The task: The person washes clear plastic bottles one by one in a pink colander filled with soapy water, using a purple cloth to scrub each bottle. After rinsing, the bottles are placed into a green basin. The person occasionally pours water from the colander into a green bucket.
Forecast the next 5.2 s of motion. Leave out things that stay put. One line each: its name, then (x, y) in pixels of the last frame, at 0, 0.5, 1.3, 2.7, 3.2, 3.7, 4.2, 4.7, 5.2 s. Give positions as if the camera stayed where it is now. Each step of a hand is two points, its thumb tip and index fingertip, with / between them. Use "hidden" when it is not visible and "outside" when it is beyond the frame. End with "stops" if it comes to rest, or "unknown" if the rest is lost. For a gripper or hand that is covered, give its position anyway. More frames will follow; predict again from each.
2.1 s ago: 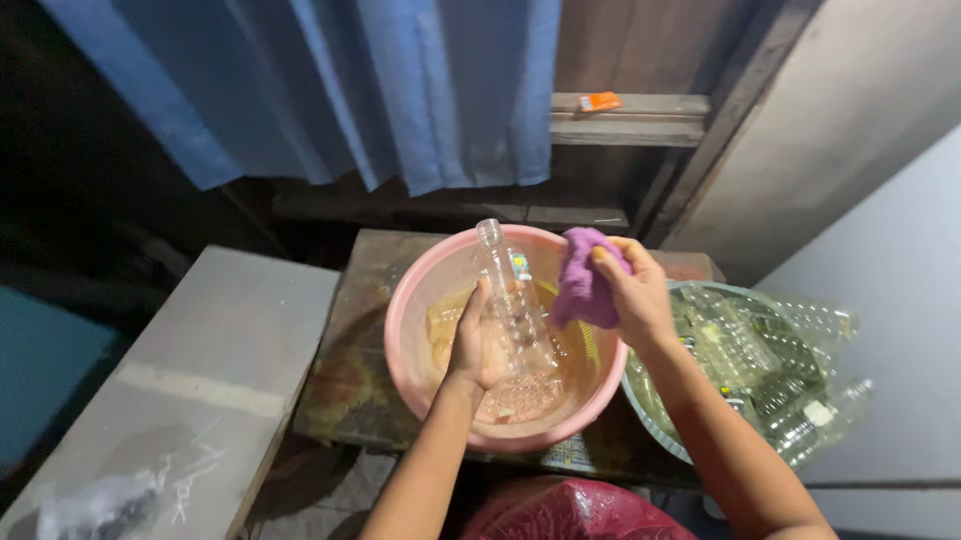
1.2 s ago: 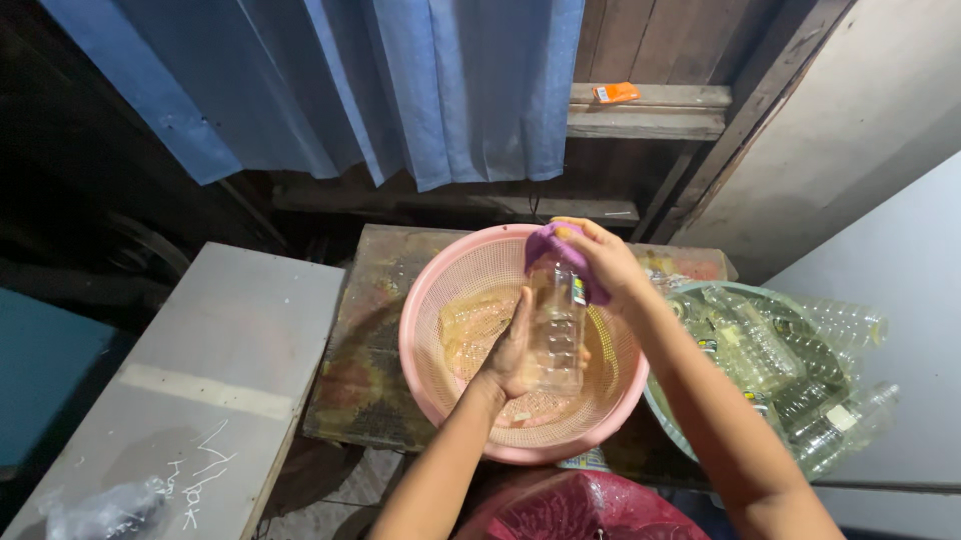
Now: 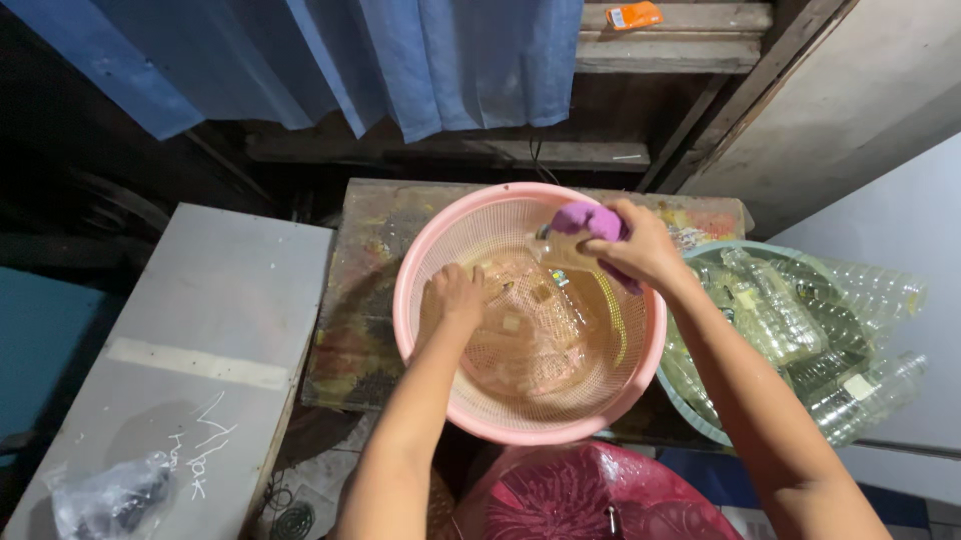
purple cloth: (590, 228) (517, 234) (539, 229) (572, 227) (520, 299) (565, 252) (556, 281) (556, 286) (561, 289)
clear plastic bottle: (568, 252) (540, 283) (564, 299) (564, 299) (564, 299) hidden hidden hidden hidden
clear plastic bottle: (510, 307) (510, 307) (496, 286) (549, 278) (493, 288) (537, 287) (504, 309) hidden hidden
left hand: (473, 303)/(475, 261) (482, 280)/(461, 224) (481, 279)/(457, 240) (566, 304)/(526, 263) (480, 249)/(511, 257) (546, 290)/(529, 253) (492, 296)/(442, 253) (535, 309)/(520, 285) (520, 258)/(519, 254)
right hand: (585, 250)/(602, 213) (502, 255)/(523, 214) (535, 200)/(540, 203) (565, 197)/(559, 196) (518, 316)/(528, 283) (557, 204)/(541, 218) (533, 284)/(554, 249) (546, 323)/(571, 250) (567, 280)/(564, 232)

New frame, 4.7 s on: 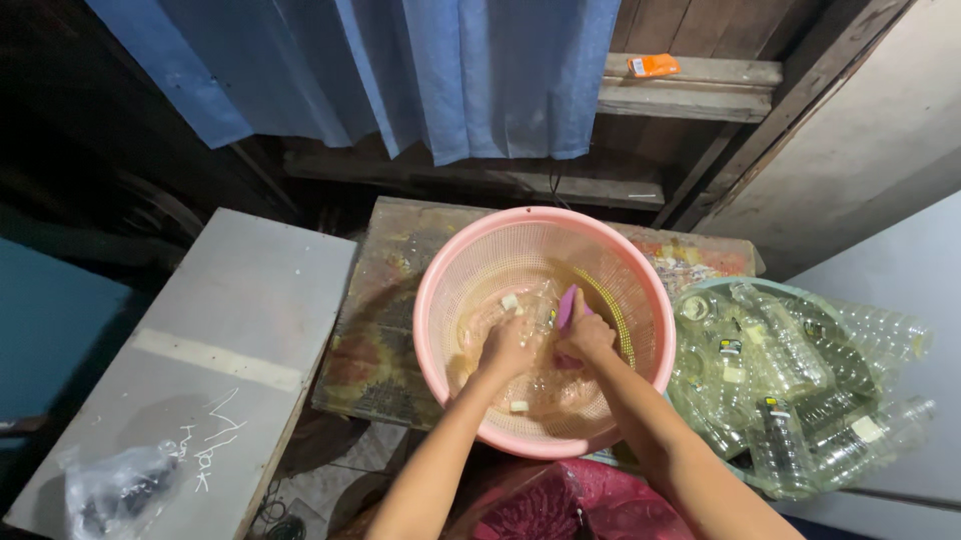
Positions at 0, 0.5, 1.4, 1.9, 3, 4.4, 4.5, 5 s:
purple cloth: (566, 312) (572, 313) (573, 254) (567, 252) (575, 292) (545, 263) (568, 263) (576, 245)
clear plastic bottle: hidden (544, 289) (564, 303) (558, 302) (557, 314) (561, 341) (567, 332) (568, 332)
left hand: (545, 332)/(531, 309) (534, 280)/(532, 278) (582, 337)/(551, 284) (562, 283)/(544, 275) (532, 271)/(557, 278) (545, 277)/(571, 286) (544, 286)/(559, 286) (550, 282)/(582, 284)
right hand: (554, 347)/(583, 279) (578, 304)/(578, 258) (596, 197)/(578, 217) (600, 228)/(570, 236) (599, 269)/(586, 259) (552, 288)/(550, 262) (582, 241)/(570, 240) (572, 260)/(580, 224)

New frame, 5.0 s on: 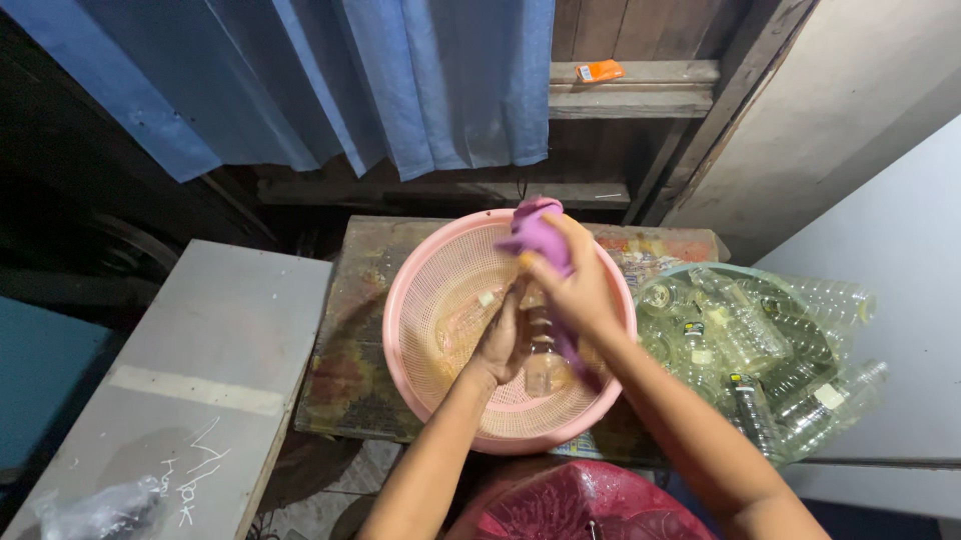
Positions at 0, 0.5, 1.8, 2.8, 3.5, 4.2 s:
purple cloth: (539, 243) (563, 270) (585, 263) (522, 277) (569, 276) (511, 320)
clear plastic bottle: hidden hidden (515, 350) (512, 314) (540, 305) (490, 319)
clear plastic bottle: (542, 330) (548, 296) hidden hidden hidden hidden
left hand: (519, 282)/(553, 282) (585, 337)/(551, 282) (499, 380)/(482, 328) (525, 316)/(499, 286) (563, 350)/(520, 289) (506, 274)/(507, 266)
right hand: (536, 258)/(542, 223) (549, 248)/(545, 235) (594, 289)/(591, 266) (533, 269)/(547, 243) (557, 220)/(551, 224) (505, 341)/(511, 317)

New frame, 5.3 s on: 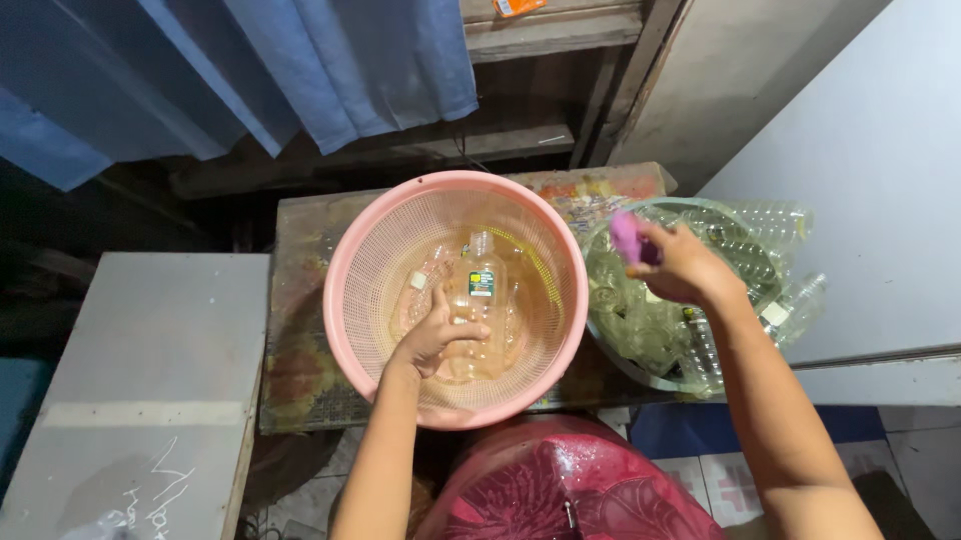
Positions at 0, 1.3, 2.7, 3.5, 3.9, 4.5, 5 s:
purple cloth: (628, 239) (665, 294) stops
clear plastic bottle: hidden (487, 241) (488, 234) (494, 271) (490, 258) (697, 197) (748, 273)
clear plastic bottle: (480, 300) (450, 245) (456, 238) (460, 321) (458, 303) (581, 267) (643, 295)
left hand: (486, 329)/(457, 280) (485, 255)/(456, 215) (477, 255)/(430, 201) (462, 288)/(436, 297) (458, 280)/(445, 293) (584, 237)/(572, 229) (640, 254)/(624, 260)
right hand: (632, 270)/(642, 227) (488, 254)/(479, 220) (486, 247)/(492, 209) (484, 255)/(523, 234) (512, 252)/(514, 265) (704, 268)/(742, 240) (749, 309)/(794, 295)

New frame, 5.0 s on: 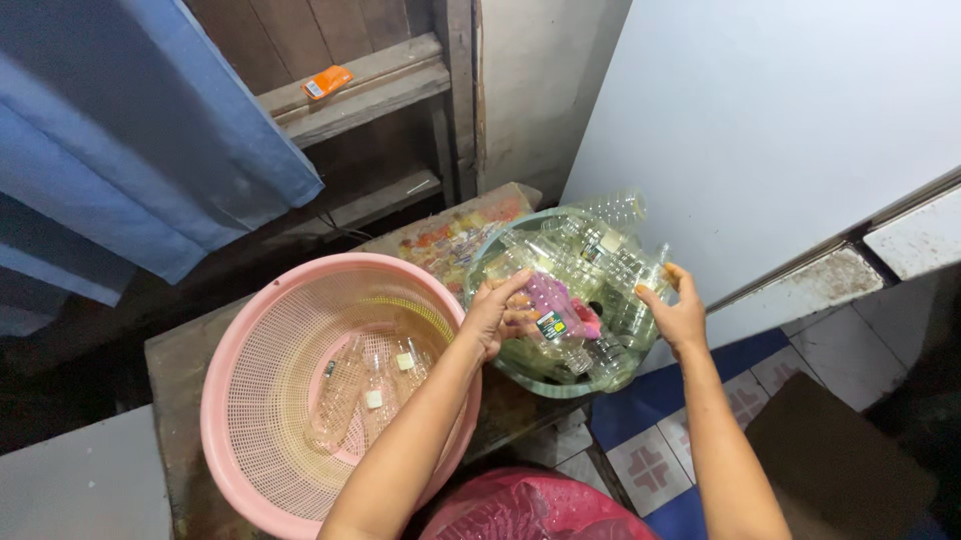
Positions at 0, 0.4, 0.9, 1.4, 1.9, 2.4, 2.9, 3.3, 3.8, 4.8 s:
purple cloth: (559, 305) (559, 305) (532, 303) (540, 271) (525, 287) (516, 289) stops
clear plastic bottle: (544, 307) (557, 305) (591, 312) (614, 315) (579, 325) (571, 326) (571, 326) (571, 326) hidden hidden
clear plastic bottle: (411, 372) (411, 372) (411, 372) (411, 372) (411, 372) (411, 372) (440, 381) (426, 367) (601, 320) (609, 317)
clear plastic bottle: (377, 405) (377, 405) (377, 405) (377, 405) (377, 405) (377, 405) (370, 392) (374, 379) (374, 400) (366, 401)
left hand: (525, 273)/(517, 280) (536, 265)/(521, 273) (582, 336)/(565, 279) (513, 263)/(512, 260) (518, 277)/(507, 274) (437, 282)/(428, 278) (419, 402)/(356, 372) (406, 404)/(372, 382) (400, 395)/(364, 363) (394, 393)/(371, 368)
right hand: (636, 286)/(668, 259) (643, 278)/(681, 247) (623, 308)/(648, 260) (630, 348)/(629, 289) (603, 348)/(596, 292) (575, 319)/(573, 279) (412, 372)/(415, 315) (424, 377)/(416, 309) (625, 293)/(612, 232) (604, 303)/(603, 242)

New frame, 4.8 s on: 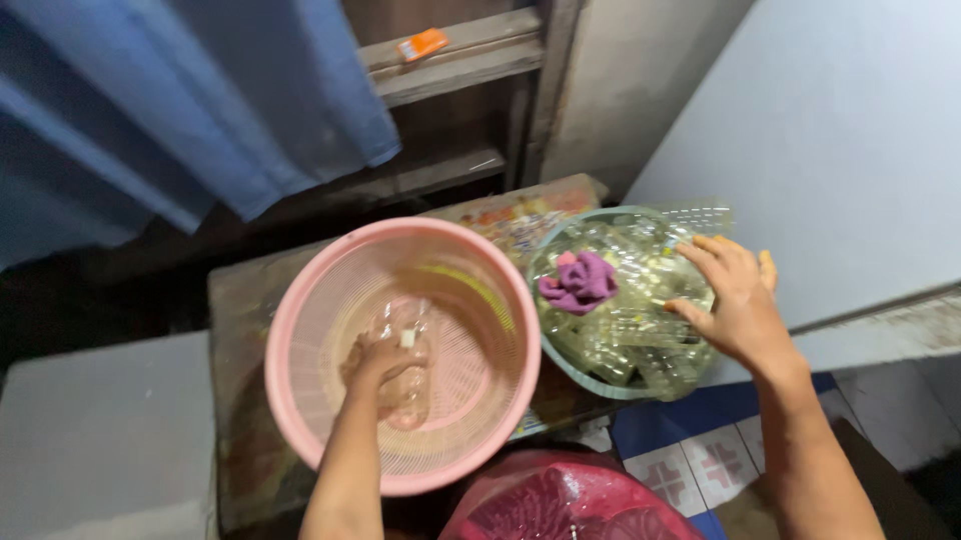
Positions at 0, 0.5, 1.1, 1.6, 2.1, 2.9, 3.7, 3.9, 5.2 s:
pink colander: (402, 355) (415, 347) (405, 244) (459, 276) (455, 291) (450, 287) (432, 323) (419, 290) (442, 325)
clear plastic bottle: (405, 364) (375, 318) (235, 390) (232, 404) (240, 372) (221, 384) (120, 436) (160, 421) (422, 285)
clear plastic bottle: (368, 353) (344, 344) (92, 488) (133, 459) (147, 430) (119, 452) (2, 538) (61, 494) (386, 348)
left hand: (429, 362)/(410, 335) (368, 326)/(371, 300) (105, 517)/(208, 339) (106, 505)/(175, 389) (128, 471)/(194, 354) (108, 495)/(183, 369) outside/(78, 432) (76, 531)/(132, 381) (416, 319)/(356, 318)
right hand: (664, 311)/(675, 248) (528, 391)/(521, 381) (521, 301)/(530, 292) (569, 230)/(559, 231) (561, 231)/(553, 229) (567, 231)/(550, 232) (514, 405)/(511, 398) (513, 401)/(505, 395) (461, 286)/(456, 243)

